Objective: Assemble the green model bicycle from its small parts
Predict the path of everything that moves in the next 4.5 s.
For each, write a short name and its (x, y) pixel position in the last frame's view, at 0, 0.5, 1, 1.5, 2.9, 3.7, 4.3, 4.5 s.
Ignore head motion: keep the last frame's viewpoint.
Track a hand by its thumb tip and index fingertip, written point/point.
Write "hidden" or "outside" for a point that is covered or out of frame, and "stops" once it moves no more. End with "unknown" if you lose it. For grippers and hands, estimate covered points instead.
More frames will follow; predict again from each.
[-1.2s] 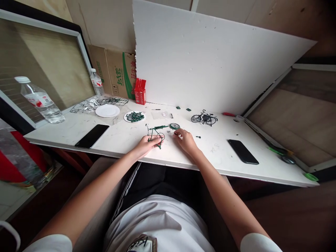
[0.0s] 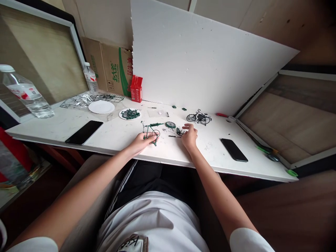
right hand: (186, 134)/(185, 126) (181, 134)/(182, 130) (182, 135)/(180, 130) (186, 135)/(184, 125) (158, 131)/(155, 132) (162, 134)/(161, 131) (158, 136)/(158, 134) (158, 136)/(158, 133)

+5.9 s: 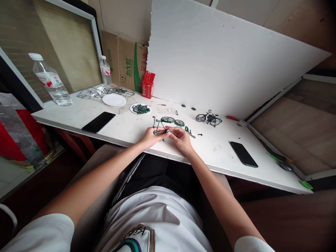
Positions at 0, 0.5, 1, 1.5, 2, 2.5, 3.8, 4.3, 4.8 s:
left hand: (170, 136)/(169, 131) (170, 135)/(169, 131) (170, 135)/(168, 131) (169, 132)/(168, 130) (167, 130)/(167, 131) stops
right hand: (169, 134)/(169, 130) (168, 135)/(169, 131) (170, 132)/(169, 130) (169, 132)/(168, 131) (170, 131)/(169, 132) (169, 132)/(169, 131) (186, 128)/(181, 126) (188, 133)/(185, 130) (192, 126)/(188, 125)

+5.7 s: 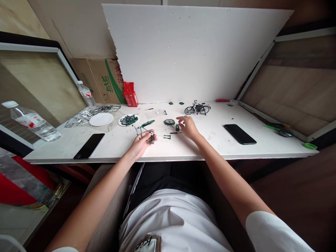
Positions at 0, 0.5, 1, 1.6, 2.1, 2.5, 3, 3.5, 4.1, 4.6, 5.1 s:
green chain guard piece: (177, 128) (178, 129) (177, 122) (156, 139) (156, 141) (156, 141) (155, 139) stops
left hand: (152, 133)/(153, 131) (153, 134)/(154, 132) (152, 134)/(154, 132) (155, 136)/(157, 134) (155, 137)/(157, 136) (157, 139)/(159, 136) (159, 142)/(158, 136) stops
right hand: (181, 124)/(176, 120) (178, 130)/(176, 128) (180, 120)/(178, 123) (158, 132)/(156, 134) (157, 134)/(156, 136) (157, 135)/(156, 136) (157, 135)/(157, 136) (157, 135)/(157, 136) (160, 131)/(159, 134) (178, 125)/(176, 125) (168, 129)/(167, 129)

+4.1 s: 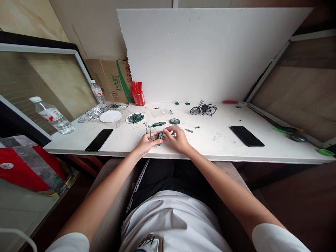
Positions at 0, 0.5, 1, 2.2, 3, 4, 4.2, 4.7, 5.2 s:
right hand: (165, 129)/(164, 132) (184, 124)/(181, 124) (173, 128)/(172, 128) (158, 132)/(159, 135) (159, 135)/(160, 136) stops

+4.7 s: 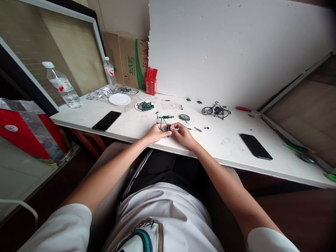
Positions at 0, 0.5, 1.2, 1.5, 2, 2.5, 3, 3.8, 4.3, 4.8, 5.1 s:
green model bicycle frame: (164, 123) (164, 123) (164, 123) (162, 123) (163, 119) (153, 116) (154, 119) (159, 122) stops
green chain guard piece: (169, 128) (169, 128) (169, 128) (168, 126) (168, 122) (159, 119) (160, 122) (163, 125) stops
left hand: (174, 134)/(172, 128) (173, 134)/(173, 128) (174, 133)/(173, 129) (173, 130)/(171, 127) (172, 125)/(170, 123) (164, 123)/(162, 121) (164, 127)/(161, 124) (168, 130)/(166, 126) (169, 132)/(167, 129) stops
right hand: (171, 127)/(171, 129) (170, 128)/(171, 129) (171, 128)/(173, 125) (174, 125)/(174, 124) (176, 124)/(177, 123) (172, 128)/(170, 128) (168, 129)/(166, 130) stops

